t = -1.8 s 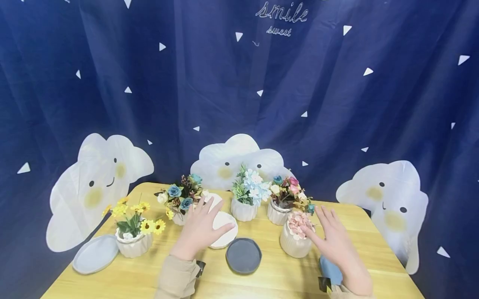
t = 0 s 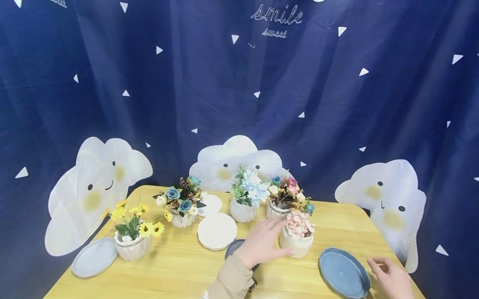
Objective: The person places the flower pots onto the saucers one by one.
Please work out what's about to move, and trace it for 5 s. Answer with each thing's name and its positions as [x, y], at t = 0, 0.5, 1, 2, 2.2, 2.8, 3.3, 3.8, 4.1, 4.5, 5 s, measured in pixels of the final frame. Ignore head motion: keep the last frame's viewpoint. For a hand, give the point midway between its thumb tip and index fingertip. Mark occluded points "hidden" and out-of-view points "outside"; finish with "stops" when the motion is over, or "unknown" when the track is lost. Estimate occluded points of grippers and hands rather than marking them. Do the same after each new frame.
ribbed pot with pale pink flowers: [298, 236] [298, 236] [298, 235] [299, 235] [299, 235] [299, 235] [300, 236] [303, 234] [306, 234] [312, 235] [324, 239]
left hand: [290, 236] [293, 233] [294, 229] [297, 228] [298, 228] [298, 228] [299, 228] [304, 227] [308, 228] [314, 228] [326, 234]
right hand: [372, 261] [371, 273] [369, 281] unknown

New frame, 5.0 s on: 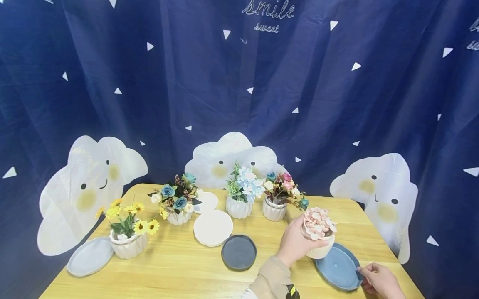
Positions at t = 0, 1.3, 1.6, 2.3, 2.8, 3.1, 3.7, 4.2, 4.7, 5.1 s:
ribbed pot with pale pink flowers: [317, 233] [341, 251] [343, 253] [348, 257] stops
left hand: [320, 228] [344, 247] [346, 249] [349, 251] [349, 251] [348, 251] [342, 253] [328, 246] [302, 242] [278, 234]

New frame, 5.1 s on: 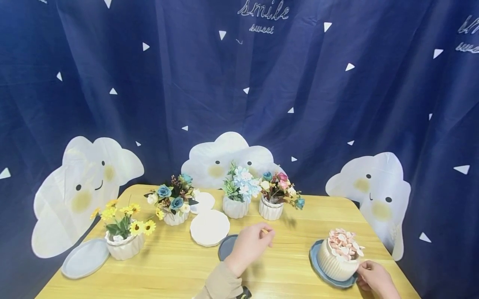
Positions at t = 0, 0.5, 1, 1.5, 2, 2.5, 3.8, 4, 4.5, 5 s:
left hand: [274, 233] [240, 223] [213, 214] [203, 216] [200, 218] [198, 221] [184, 223] [181, 223] [175, 221] [168, 219]
right hand: [359, 275] [359, 275] [360, 275] [364, 269] [376, 254] [379, 236] [295, 215] [282, 214] [246, 212] [223, 207]

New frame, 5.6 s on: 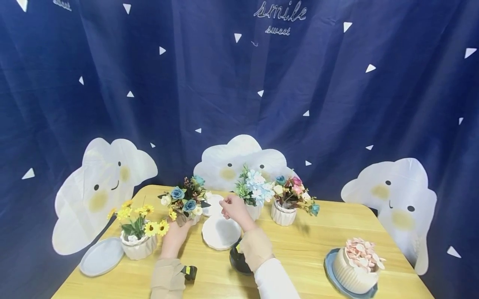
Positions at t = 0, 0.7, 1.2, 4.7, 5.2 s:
white pot with teal and cream roses: [187, 205] [187, 205] [187, 205] [197, 187] [205, 188]
left hand: [184, 219] [185, 221] [187, 223] [195, 194] [203, 194]

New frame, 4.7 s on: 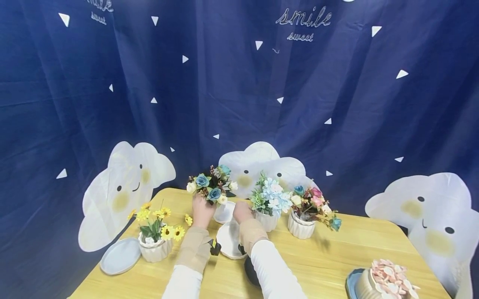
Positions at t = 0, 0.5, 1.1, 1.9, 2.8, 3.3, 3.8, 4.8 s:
white pot with teal and cream roses: [213, 193] [220, 194] [222, 197] [223, 197] [224, 199] stops
left hand: [211, 200] [218, 200] [219, 204] [220, 204] [221, 202] [222, 207] [217, 214] [214, 215]
right hand: [237, 212] [236, 210] [236, 210] [237, 211] [235, 210] [235, 213] [235, 214] [237, 223]

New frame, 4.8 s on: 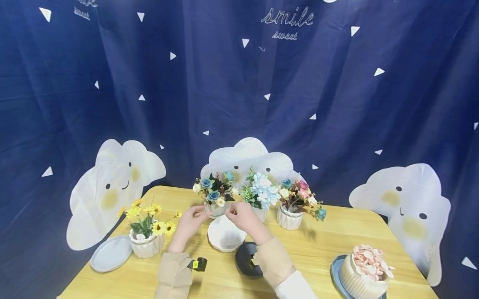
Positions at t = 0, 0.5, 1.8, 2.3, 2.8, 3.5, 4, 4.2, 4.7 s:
left hand: [205, 211] [204, 212] [203, 222] [204, 228] stops
right hand: [227, 217] [239, 218] [257, 218] [261, 216] [263, 213] [257, 205] [256, 201] stops

